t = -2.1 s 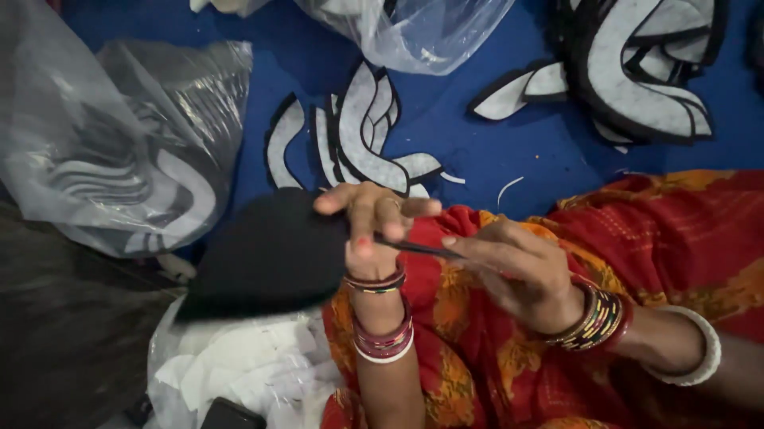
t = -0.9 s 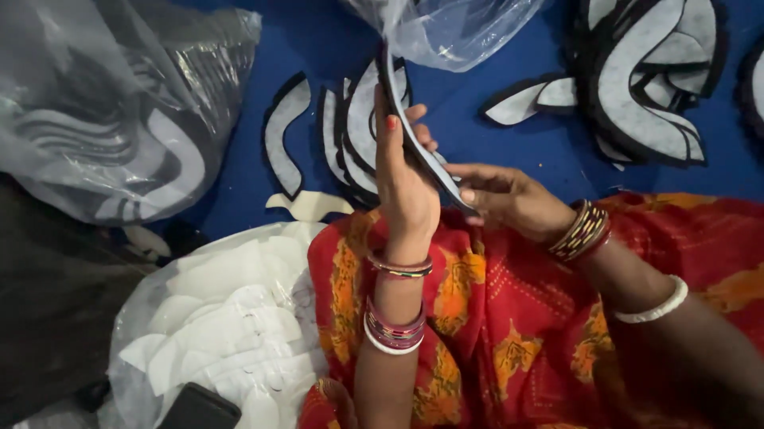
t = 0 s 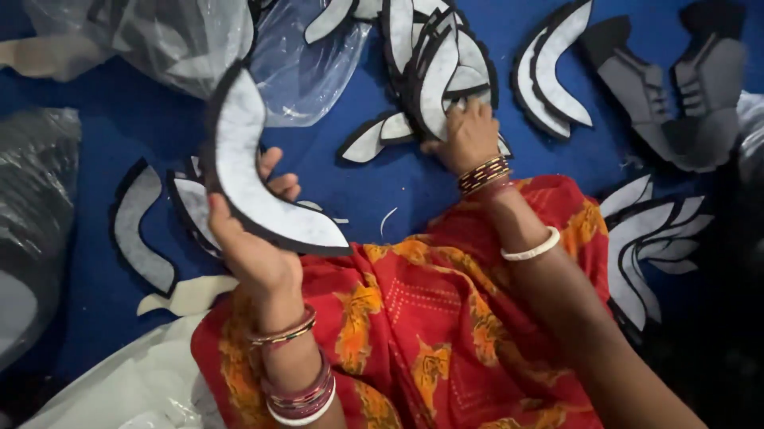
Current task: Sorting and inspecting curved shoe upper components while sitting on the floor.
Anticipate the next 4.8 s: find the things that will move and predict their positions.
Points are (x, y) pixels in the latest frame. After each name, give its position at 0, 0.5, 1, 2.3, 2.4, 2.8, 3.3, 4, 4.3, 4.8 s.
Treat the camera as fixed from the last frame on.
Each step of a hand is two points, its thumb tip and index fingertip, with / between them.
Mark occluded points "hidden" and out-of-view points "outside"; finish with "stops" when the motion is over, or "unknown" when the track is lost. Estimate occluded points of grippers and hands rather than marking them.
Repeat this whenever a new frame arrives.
curved grey shoe piece with black scalloped edge: (248, 191) (300, 182) (305, 160) hidden hidden hidden hidden (214, 180) (311, 175) (350, 171)
curved grey shoe piece with black scalloped edge: (434, 95) (354, 109) (309, 160) (235, 199) (206, 201) (191, 189) (204, 195) (241, 181) (324, 193) (354, 202)
left hand: (201, 198)/(230, 147) (269, 182)/(301, 150) (287, 184)/(323, 157) (214, 203)/(244, 165) (187, 214)/(207, 170) (185, 219)/(199, 181) (186, 216)/(206, 174) (212, 213)/(253, 181) (288, 210)/(339, 193) (309, 222)/(363, 207)
right hand: (419, 143)/(440, 111) (380, 163)/(381, 130) (344, 204)/(340, 162) (331, 224)/(344, 190) (338, 231)/(341, 201) (345, 239)/(338, 217) (351, 224)/(345, 217) (349, 217)/(346, 218) (398, 146)/(384, 122) (426, 138)/(411, 139)

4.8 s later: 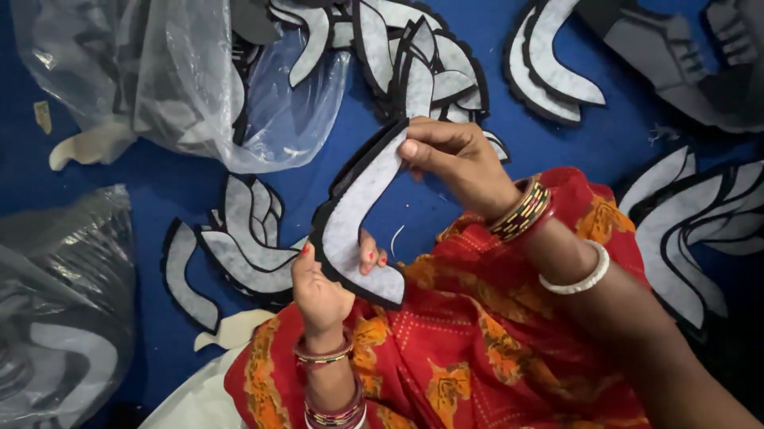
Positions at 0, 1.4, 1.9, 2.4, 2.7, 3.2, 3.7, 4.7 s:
curved grey shoe piece with black scalloped edge: (338, 191) (423, 199) (412, 187) (350, 178) (325, 214) (322, 210) (320, 200) (306, 200)
curved grey shoe piece with black scalloped edge: (346, 220) hidden (434, 171) (363, 194) (425, 131) (556, 48) stops
curved grey shoe piece with black scalloped edge: (419, 93) (419, 93) (419, 93) (419, 93) (419, 93) (426, 107) (340, 150) (270, 223)
left hand: (307, 246)/(358, 223) (440, 273)/(430, 214) (426, 261)/(413, 199) (337, 228)/(361, 186) (304, 229)/(338, 196) (297, 223)/(328, 186) (293, 219)/(325, 185) (298, 219)/(336, 181)
right hand: (407, 146)/(394, 149) (444, 134)/(402, 133) (429, 121)/(390, 121) (405, 121)/(400, 88) (559, 38)/(545, 18) (441, 138)/(458, 101) (394, 157)/(402, 138) (342, 216)/(339, 187)

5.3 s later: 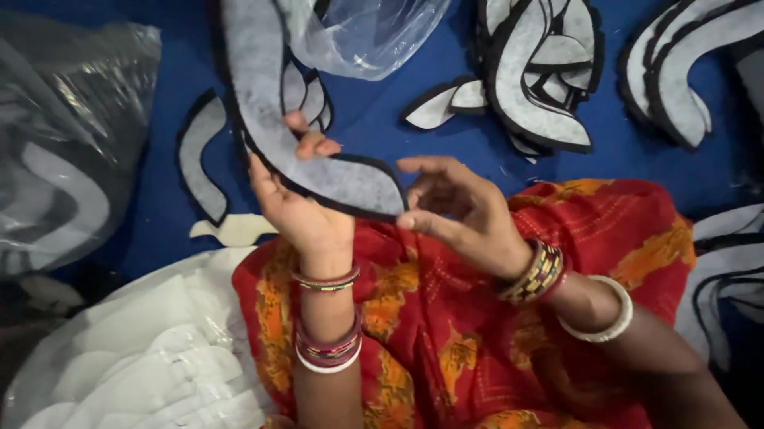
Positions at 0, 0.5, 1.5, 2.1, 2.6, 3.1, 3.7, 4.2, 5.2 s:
curved grey shoe piece with black scalloped edge: hidden hidden (418, 136) (452, 166) hidden hidden hidden hidden (421, 136)
curved grey shoe piece with black scalloped edge: (272, 143) (266, 133) (421, 166) (445, 184) (443, 176) (443, 169) (446, 169) (446, 166) (433, 151)
left hand: (255, 153)/(279, 115) (259, 154)/(287, 143) (369, 171)/(440, 167) (381, 195)/(442, 176) (389, 186)/(459, 199) (404, 168)/(465, 163) (395, 163)/(468, 158) (410, 169)/(469, 162) (391, 160)/(446, 147)
right hand: (408, 218)/(407, 167) (413, 227)/(407, 198) (484, 151)/(476, 146) (554, 117)/(540, 116) (564, 103)/(556, 95) (539, 82)/(534, 83) (540, 79)/(534, 82) (542, 78)/(537, 80) (555, 84)/(559, 74)

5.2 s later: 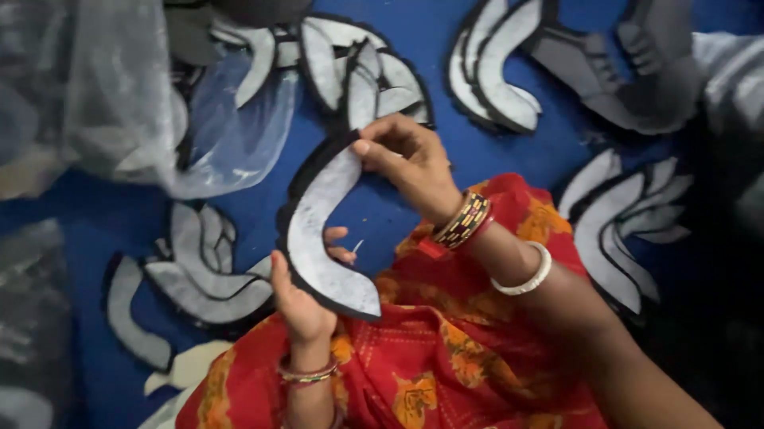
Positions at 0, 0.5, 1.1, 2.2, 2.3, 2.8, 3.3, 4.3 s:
curved grey shoe piece with black scalloped edge: (290, 220) (290, 245) (275, 232) (263, 233) (261, 237) hidden hidden hidden
curved grey shoe piece with black scalloped edge: (310, 226) (396, 156) (477, 90) stops
curved grey shoe piece with black scalloped edge: (362, 101) (362, 101) (370, 136) (260, 237) (257, 239) (264, 234) (174, 274) (169, 270)
left hand: (272, 251)/(317, 220) (257, 257)/(292, 216) (246, 255)/(279, 212) (250, 252)/(285, 216) (250, 254)/(286, 216) (258, 252)/(287, 218) (157, 287)/(168, 241) (145, 293)/(159, 243)

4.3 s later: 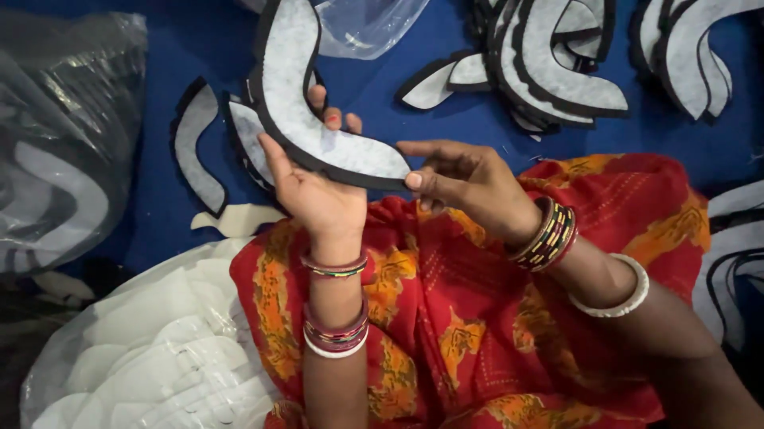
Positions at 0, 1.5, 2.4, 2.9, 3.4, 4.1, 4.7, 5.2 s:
curved grey shoe piece with black scalloped edge: hidden (303, 113) (432, 144) (519, 166) (545, 201) hidden hidden hidden
curved grey shoe piece with black scalloped edge: (292, 119) (258, 151) (286, 138) (675, 182) (584, 203) (464, 231) (441, 208) (402, 208)
left hand: (260, 135)/(286, 86) (282, 156)/(337, 114) (264, 170)/(315, 125) (427, 245)/(477, 199) (513, 286)/(541, 238) (399, 196)/(473, 165) (391, 203)/(453, 155) (403, 210)/(450, 151)
right hand: (414, 181)/(401, 150) (411, 202)/(400, 165) (412, 218)/(402, 181) (566, 116)/(543, 93) (605, 135)/(564, 137) (536, 114)/(504, 65) (523, 114)/(519, 53) (518, 107)/(516, 44)

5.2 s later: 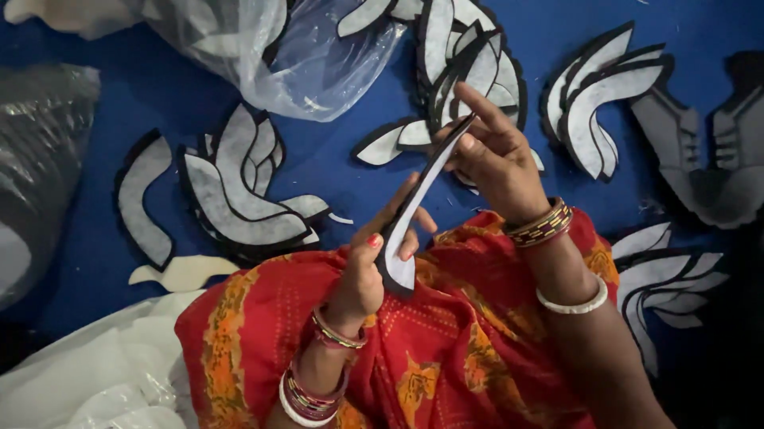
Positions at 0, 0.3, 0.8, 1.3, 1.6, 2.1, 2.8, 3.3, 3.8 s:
curved grey shoe piece with black scalloped edge: (408, 209) (407, 209) (427, 195) (448, 181) (462, 172) (426, 203) (419, 207) (409, 203) (410, 198)
left hand: (375, 228)/(411, 176) (377, 222)/(411, 171) (453, 256)/(467, 199) (452, 253)/(468, 197) (438, 243)/(453, 184) (394, 220)/(420, 167) (389, 222)/(412, 161) (382, 208)/(400, 147) (382, 204)/(401, 146)
right hand: (464, 140)/(458, 90) (465, 134)/(460, 90) (468, 135)/(444, 110) (472, 135)/(442, 112) (472, 124)/(455, 110) (462, 123)/(450, 112) (461, 124)/(449, 114) (453, 121)/(445, 110) (454, 116)/(446, 105)

